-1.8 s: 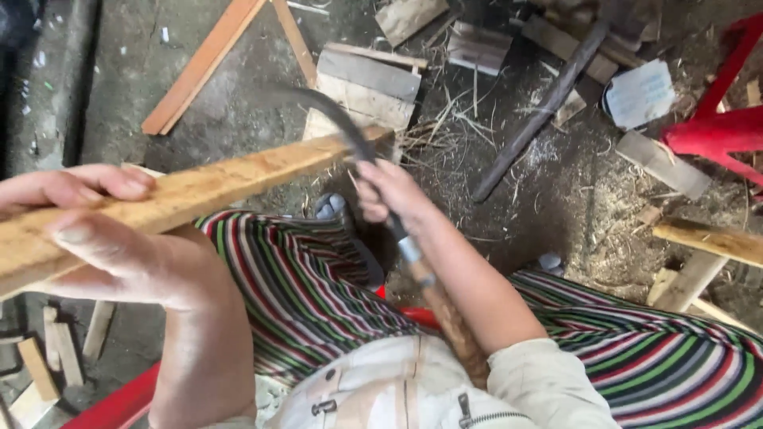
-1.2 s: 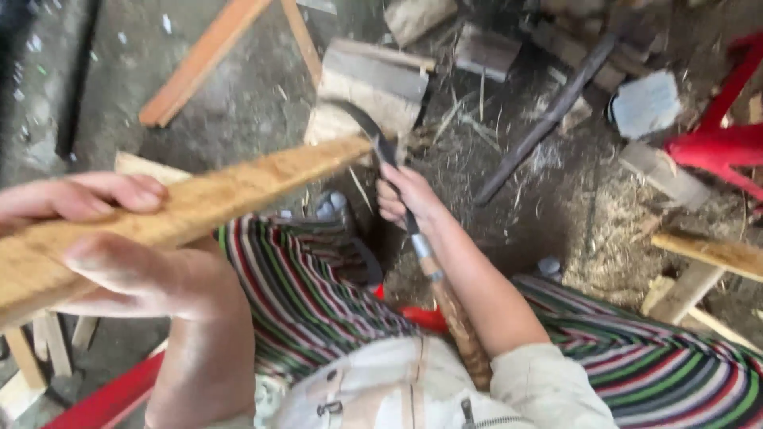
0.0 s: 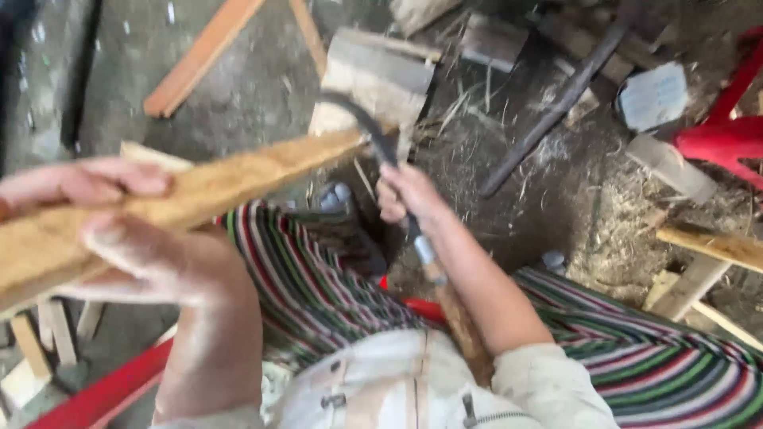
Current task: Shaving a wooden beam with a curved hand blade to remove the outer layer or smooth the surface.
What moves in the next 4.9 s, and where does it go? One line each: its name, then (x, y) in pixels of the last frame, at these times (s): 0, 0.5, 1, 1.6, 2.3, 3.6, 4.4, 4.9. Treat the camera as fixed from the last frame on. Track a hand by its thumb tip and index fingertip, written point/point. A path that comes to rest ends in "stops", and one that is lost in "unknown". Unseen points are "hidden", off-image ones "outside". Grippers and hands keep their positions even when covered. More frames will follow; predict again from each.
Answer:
long yellowish wooden beam: (197, 199) (202, 202) (195, 200) (198, 193) (196, 199) (193, 211) (213, 211) (221, 214)
curved blade with wooden handle: (423, 249) (416, 257) (421, 254) (414, 262) (416, 256) (370, 256) (402, 280) (374, 276)
left hand: (87, 225)/(32, 189) (88, 211)/(19, 191) (123, 224)/(2, 191) (116, 205)/(8, 180) (93, 202)/outside (80, 279)/(73, 231) (119, 290)/(65, 230) (143, 280)/(91, 232)
right hand: (385, 168)/(388, 176) (372, 170)/(372, 177) (384, 173)/(388, 183) (367, 175)/(372, 184) (379, 174)/(382, 181) (338, 222)/(344, 209) (357, 210)/(356, 201) (331, 227)/(334, 209)

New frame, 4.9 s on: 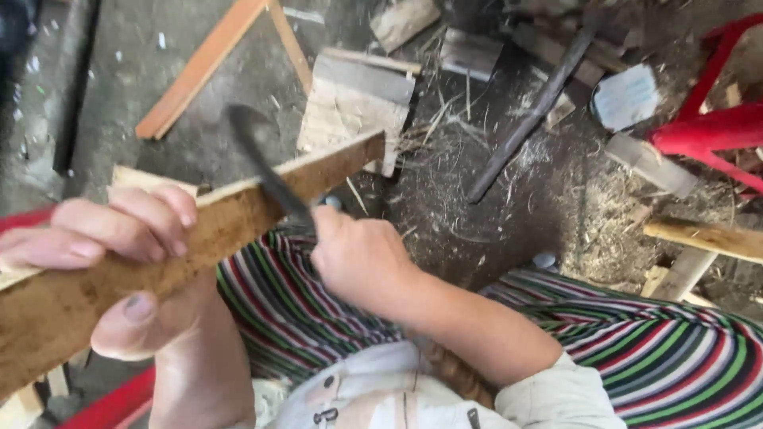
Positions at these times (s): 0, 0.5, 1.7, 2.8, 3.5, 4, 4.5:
long yellowish wooden beam: (215, 224) (214, 224) (223, 228) (213, 230) (208, 225) (219, 204) (199, 200)
curved blade with wooden handle: (370, 280) (399, 285) (405, 281) (411, 260) (412, 252) (442, 254) (484, 257)
left hand: (138, 292)/(85, 246) (147, 295)/(85, 253) (157, 297)/(88, 236) (150, 271)/(98, 222) (190, 212)/(193, 153) outside outside
right hand: (325, 234)/(328, 216) (351, 213)/(352, 204) (355, 211)/(362, 199) (365, 194)/(368, 192) (377, 189)/(380, 189) (416, 183)/(419, 185) (465, 191)/(468, 187)

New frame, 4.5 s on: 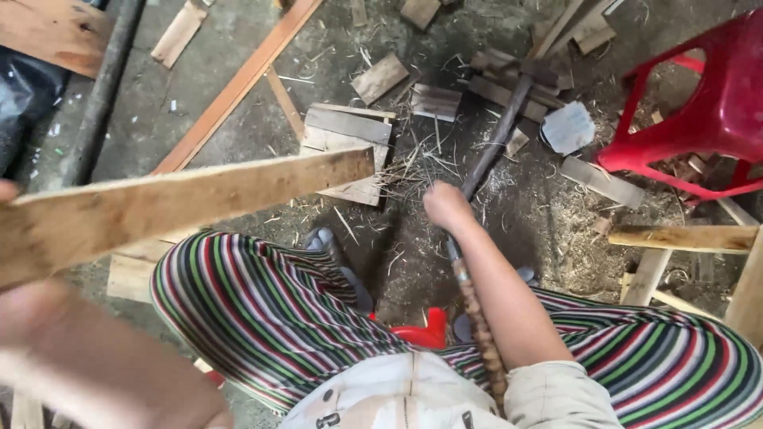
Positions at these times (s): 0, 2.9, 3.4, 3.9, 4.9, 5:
long yellowish wooden beam: (191, 203) hidden hidden (257, 191) outside outside
curved blade with wooden handle: (458, 265) (411, 259) (406, 260) (368, 286) (383, 278) (388, 278)
right hand: (434, 205)/(436, 203) (375, 210)/(371, 223) (374, 210)/(370, 217) (322, 240)/(323, 238) (357, 219)/(364, 219) (365, 220)/(369, 217)

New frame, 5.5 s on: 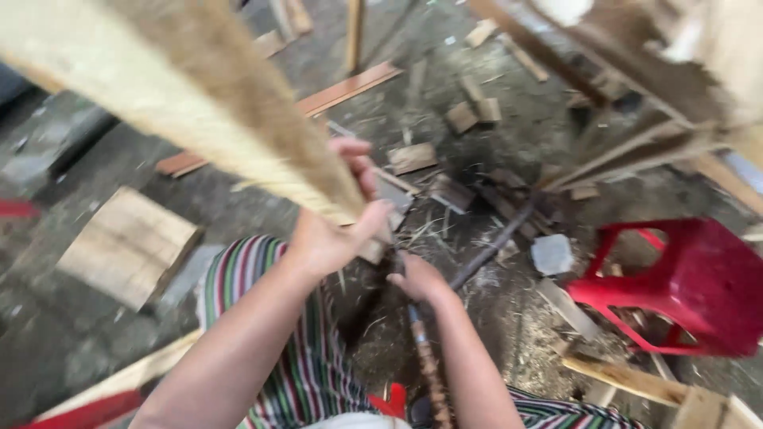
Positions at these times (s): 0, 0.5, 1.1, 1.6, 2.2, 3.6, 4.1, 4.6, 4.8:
long yellowish wooden beam: (268, 143) (266, 136) (266, 179) (271, 171) (329, 208) (222, 198) (226, 188) (230, 187) (232, 201)
curved blade with wooden handle: (415, 319) (416, 336) stops
pale flat wooden plank: hidden outside (758, 44) outside outside hidden hidden hidden hidden
left hand: (383, 206)/(363, 146) (392, 227)/(373, 181) (383, 232)/(362, 185) (384, 229)/(366, 182) (332, 186)/(323, 169) (333, 221)/(294, 184) (338, 222)/(300, 187) (358, 233)/(330, 190) (363, 235)/(338, 193)
right hand: (392, 277)/(401, 256) (587, 43)/(543, 69) outside/(732, 133) (726, 376)/outside outside unknown

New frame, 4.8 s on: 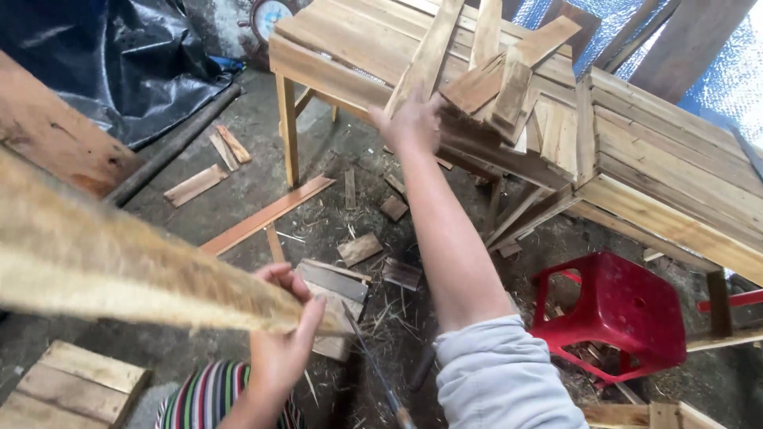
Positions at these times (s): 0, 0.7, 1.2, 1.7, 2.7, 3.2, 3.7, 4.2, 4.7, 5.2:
long yellowish wooden beam: (197, 290) (194, 307) (199, 304) (216, 289) (223, 277) (226, 263) (310, 227) (286, 203) (270, 205) (299, 206)
light brown wooden plank: (433, 50) (432, 42) (415, 47) (369, 75) hidden hidden hidden hidden hidden hidden
narrow wooden slat: hidden hidden (438, 53) (438, 53) (438, 53) (438, 53) (438, 53) (438, 53) (437, 108) (575, 175)
left hand: (318, 301)/(292, 268) (298, 299)/(266, 262) (294, 297)/(262, 261) (303, 286)/(273, 249) (240, 259)/(209, 233) (294, 263)/(260, 242) (347, 256)/(317, 231) (341, 259)/(320, 230) (331, 240)/(307, 214) (345, 246)/(320, 215)
right hand: (370, 107)/(419, 75) (395, 106)/(425, 85) (392, 101)/(444, 75) (406, 126)/(399, 113) unknown

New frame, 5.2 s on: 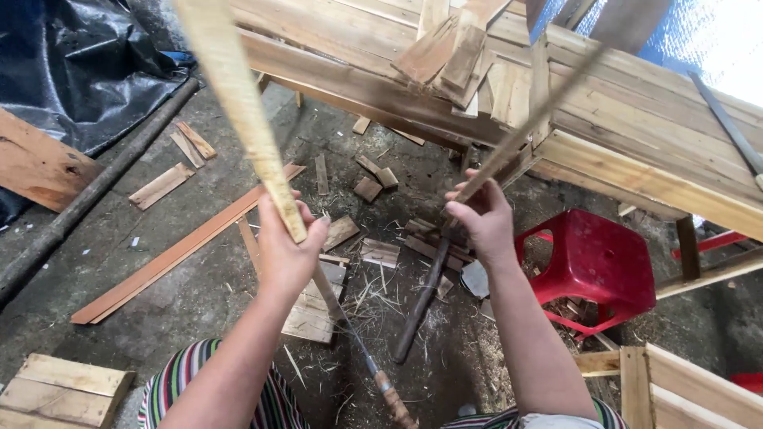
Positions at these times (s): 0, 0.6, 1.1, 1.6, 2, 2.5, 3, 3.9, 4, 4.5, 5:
long yellowish wooden beam: (274, 185) (303, 159) (272, 159) (260, 200) (262, 203) (193, 201) (207, 197) (196, 205) (202, 201) (211, 207) (210, 202)
curved blade with wooden handle: (372, 365) (372, 365) (384, 303) (378, 303) (374, 306) (368, 317) (354, 324) (346, 289) (349, 289) (349, 299) (360, 314)
left hand: (325, 218)/(296, 191) (344, 197)/(329, 161) (269, 133)/(258, 120) (246, 175)/(222, 153) (235, 179)/(214, 157) (255, 197)/(219, 168) (255, 207)/(218, 185) (275, 206)/(247, 182) (277, 206)/(250, 180) (286, 210)/(254, 179) (278, 207)/(248, 179)
right hand: (447, 207)/(468, 173) (395, 84)/(390, 83) (359, 284)/(365, 277) (344, 279)/(332, 280) (337, 283)/(334, 282) (339, 297)/(336, 299) (345, 300)/(340, 302) (326, 268)/(320, 251) (328, 268)/(320, 251) (329, 270)/(326, 280) (336, 289)/(340, 274)

